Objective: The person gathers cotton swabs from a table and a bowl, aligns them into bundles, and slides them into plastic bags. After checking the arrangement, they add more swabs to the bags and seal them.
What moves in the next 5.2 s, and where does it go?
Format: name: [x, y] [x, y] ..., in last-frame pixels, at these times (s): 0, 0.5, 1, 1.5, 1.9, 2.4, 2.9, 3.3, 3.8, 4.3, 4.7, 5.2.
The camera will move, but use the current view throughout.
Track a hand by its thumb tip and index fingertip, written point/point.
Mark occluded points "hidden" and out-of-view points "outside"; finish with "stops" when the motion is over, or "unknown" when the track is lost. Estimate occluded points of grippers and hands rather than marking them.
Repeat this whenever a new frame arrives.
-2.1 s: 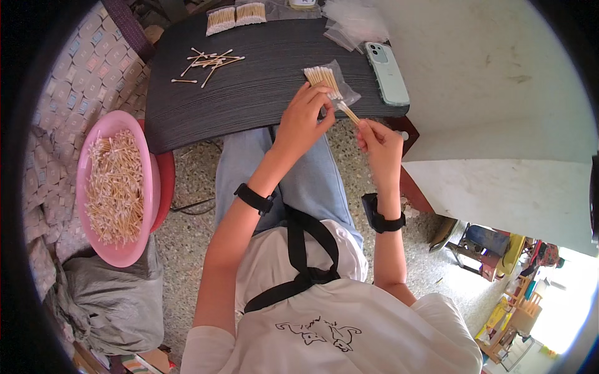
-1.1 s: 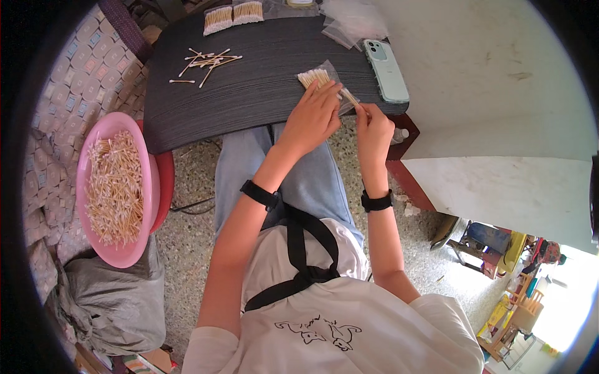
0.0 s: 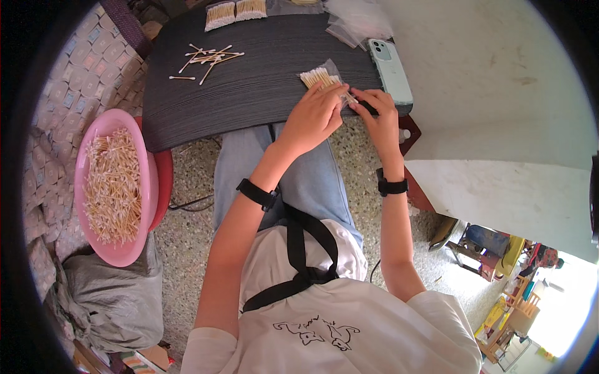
bunch of cotton swabs: [209, 58] [209, 58] [209, 58] [209, 58] [209, 58] [209, 58] [209, 58] [205, 59] [204, 74] [236, 78] [247, 87] [246, 89]
left hand: [337, 110]/[332, 108] [337, 109]/[332, 108] [337, 109]/[332, 110] [335, 114]/[349, 94] [324, 104]/[340, 84] [260, 91]/[260, 68] [210, 78]/[183, 60] [188, 74]/[185, 66] [189, 74]/[184, 67] [244, 99]/[227, 64] [245, 98]/[247, 75] [257, 80]/[243, 56]
right hand: [353, 105]/[357, 88] [349, 97]/[354, 95] [349, 98]/[355, 98] [360, 104]/[365, 108] [347, 91]/[354, 95] [438, 373]/[339, 359] [216, 149]/[235, 150] [211, 86]/[202, 37] [209, 81]/[203, 71] [248, 91]/[239, 67] [260, 89]/[252, 82] [252, 92]/[240, 69]

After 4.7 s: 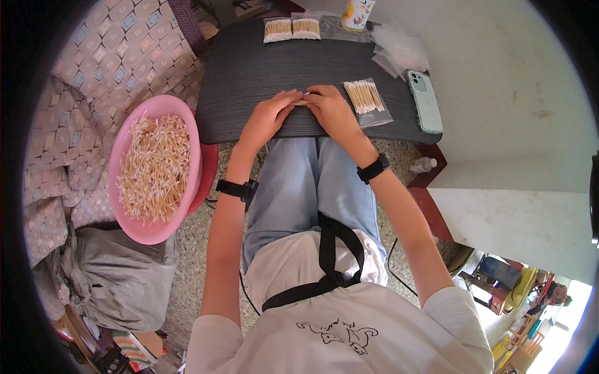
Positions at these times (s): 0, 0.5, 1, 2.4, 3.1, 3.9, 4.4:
left hand: [296, 110]/[301, 90] [310, 96]/[298, 72] [281, 86]/[282, 80] [298, 99]/[292, 82] [297, 107]/[293, 86] [294, 101]/[295, 86] [296, 101]/[291, 80]
right hand: [311, 104]/[304, 97] [303, 106]/[295, 84] [303, 107]/[302, 97] [310, 107]/[308, 87] [305, 107]/[303, 87] [309, 99]/[306, 84] [303, 97]/[301, 78]

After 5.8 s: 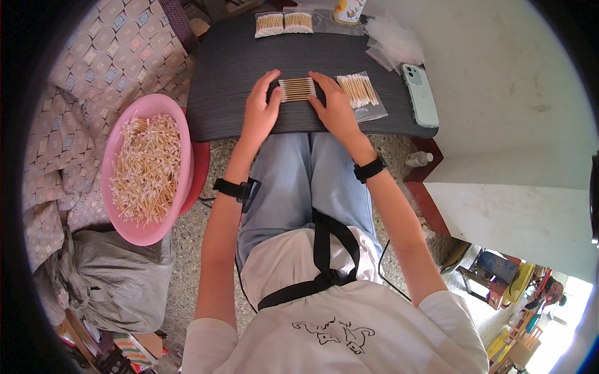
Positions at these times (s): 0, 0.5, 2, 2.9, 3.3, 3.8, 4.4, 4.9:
bunch of cotton swabs: [297, 91] [296, 92] [307, 114] [332, 151] [366, 129] [378, 124] [381, 115] [378, 111]
left hand: [280, 88]/[277, 72] [287, 105]/[286, 88] [294, 120]/[294, 111] [335, 153]/[339, 149] [351, 136]/[354, 125] [366, 121]/[364, 115] stops
right hand: [308, 98]/[311, 73] [308, 104]/[304, 88] [322, 121]/[317, 112] [346, 157]/[343, 150] [377, 139]/[376, 138] [385, 134]/[383, 134] [387, 125]/[387, 121] [385, 119]/[388, 112]

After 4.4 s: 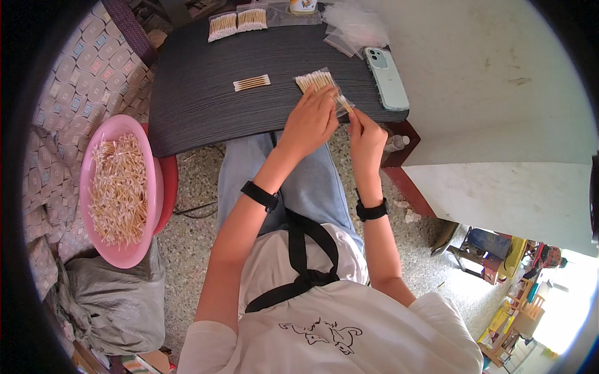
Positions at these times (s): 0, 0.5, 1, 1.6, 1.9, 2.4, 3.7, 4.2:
right hand: [353, 113]/[353, 108] [350, 107]/[353, 99] [350, 108]/[352, 104] [343, 103]/[351, 91] [347, 110]/[352, 105] [342, 108]/[348, 95] [346, 104]/[350, 101] [347, 113]/[352, 112]

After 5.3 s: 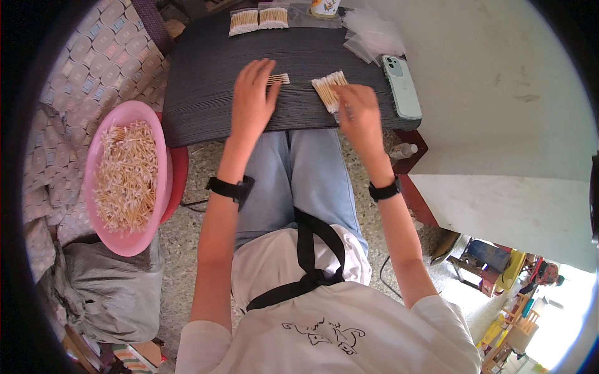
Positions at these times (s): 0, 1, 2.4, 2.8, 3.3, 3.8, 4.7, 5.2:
clear plastic bag of cotton swabs: [332, 93] [332, 93] [339, 91] [339, 90] [337, 91] [336, 90] [335, 90] [356, 111]
small bundle of cotton swabs: [276, 79] [292, 121] [359, 127] [358, 126] [358, 109] hidden hidden hidden
left hand: [279, 82]/[273, 61] [282, 125]/[283, 115] [346, 117]/[342, 114] [350, 113]/[349, 107] [348, 112]/[345, 108] [351, 117]/[356, 98] [350, 114]/[346, 110] [364, 128]/[359, 99]
right hand: [343, 101]/[336, 88] [305, 126]/[302, 121] [364, 139]/[357, 139] [362, 137]/[356, 139] [362, 116]/[366, 111] [355, 109]/[363, 101] [357, 108]/[361, 104] [386, 107]/[379, 109]

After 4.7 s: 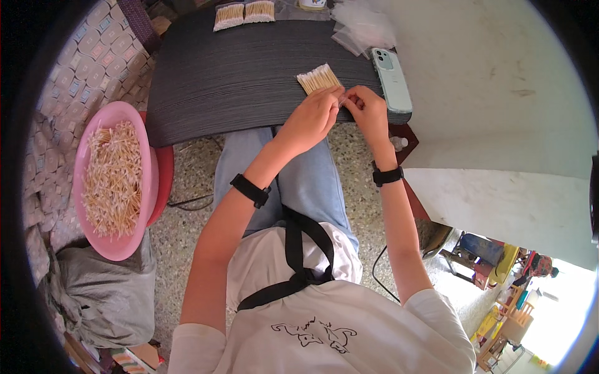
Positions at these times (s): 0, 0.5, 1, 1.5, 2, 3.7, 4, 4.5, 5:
clear plastic bag of cotton swabs: [321, 83] [343, 104] [334, 125] [321, 132] [313, 141] [296, 150] [297, 151] [298, 151] [301, 141]
left hand: [337, 108]/[333, 103] [351, 122]/[345, 92] [316, 110]/[320, 105] [297, 112]/[310, 110] [300, 120]/[303, 117] [280, 124]/[284, 119] [281, 124]/[286, 119] [285, 126]/[286, 123] [286, 119]/[293, 124]
right hand: [344, 101]/[349, 97] [374, 100]/[367, 102] [381, 99]/[353, 95] [335, 116]/[324, 114] [328, 118]/[323, 119] [310, 146]/[304, 135] [306, 146]/[306, 141] [307, 129]/[309, 131] [307, 126]/[307, 125]

